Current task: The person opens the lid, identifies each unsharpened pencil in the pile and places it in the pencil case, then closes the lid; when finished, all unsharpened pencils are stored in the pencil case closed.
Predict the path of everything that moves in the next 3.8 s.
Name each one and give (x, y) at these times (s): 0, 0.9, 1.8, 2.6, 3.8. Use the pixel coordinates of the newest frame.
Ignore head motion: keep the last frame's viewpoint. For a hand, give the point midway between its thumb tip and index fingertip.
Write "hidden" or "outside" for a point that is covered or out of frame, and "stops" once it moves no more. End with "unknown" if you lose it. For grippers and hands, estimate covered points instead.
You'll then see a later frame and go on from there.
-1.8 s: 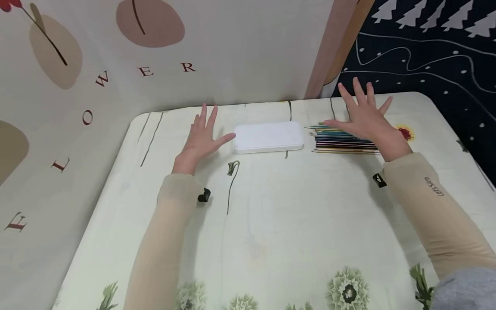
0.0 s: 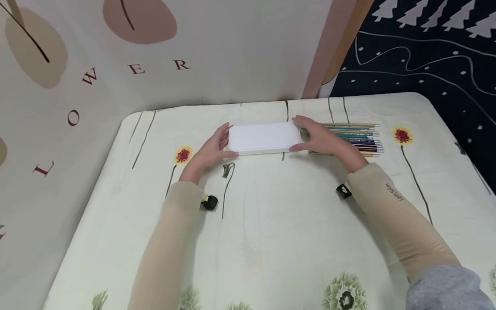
right hand: (286, 133) (283, 134) (284, 130) (288, 124) (292, 116)

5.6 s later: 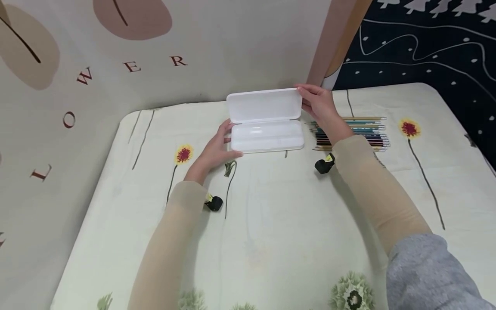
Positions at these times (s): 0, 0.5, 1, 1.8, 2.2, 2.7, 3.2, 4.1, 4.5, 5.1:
right hand: (290, 86) (292, 85) (308, 82) (331, 82) (346, 82) (364, 85) (376, 91) (378, 110) (376, 113) (378, 116)

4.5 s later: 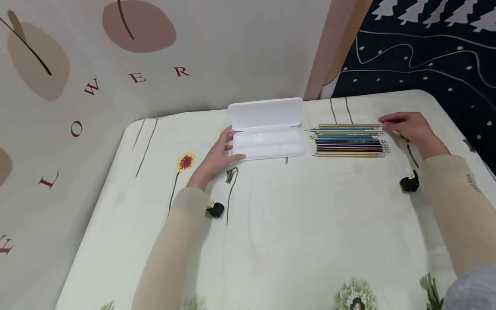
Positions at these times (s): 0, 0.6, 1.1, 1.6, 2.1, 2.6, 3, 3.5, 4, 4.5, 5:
yellow unsharpened pencil: (351, 125) (350, 124) (352, 123) (353, 118) (354, 115) (353, 117) (345, 117) (333, 119) (316, 122) (296, 130) (284, 134)
right hand: (375, 119) (376, 122) (379, 117) (382, 110) (386, 107) (385, 107) (378, 107) (364, 110) (344, 112) (323, 117) (309, 121)

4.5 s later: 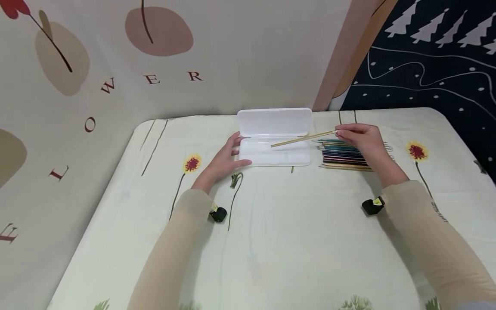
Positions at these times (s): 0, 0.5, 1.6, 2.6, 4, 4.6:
yellow unsharpened pencil: (305, 139) (292, 142) (276, 147) stops
right hand: (331, 127) (318, 130) (299, 140) (314, 133) (360, 130) (381, 134)

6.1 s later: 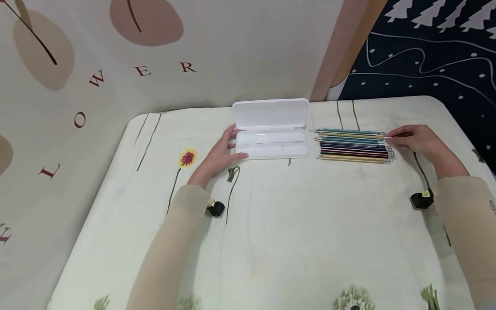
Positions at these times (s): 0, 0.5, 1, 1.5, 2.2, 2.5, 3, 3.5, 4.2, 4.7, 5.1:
yellow unsharpened pencil: (353, 137) (355, 132) (357, 129) (351, 126) (338, 125) (330, 125) (312, 126) (294, 128) (280, 134) (274, 135) (271, 139)
right hand: (384, 136) (383, 128) (389, 120) (386, 116) (370, 116) (362, 116) (341, 115) (321, 117) (305, 121) (299, 126) (299, 128)

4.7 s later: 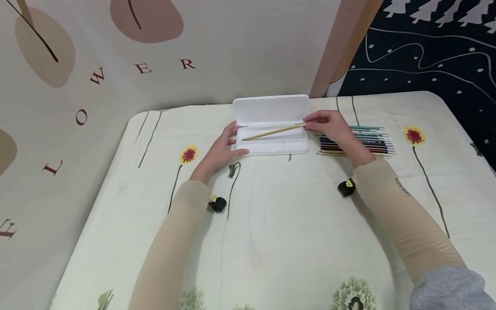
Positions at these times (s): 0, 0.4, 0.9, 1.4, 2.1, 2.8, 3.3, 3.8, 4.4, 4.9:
right hand: (299, 122) (298, 125) (308, 121) (321, 117) (340, 113) (353, 114) (365, 119) (374, 127) (381, 134) (379, 143)

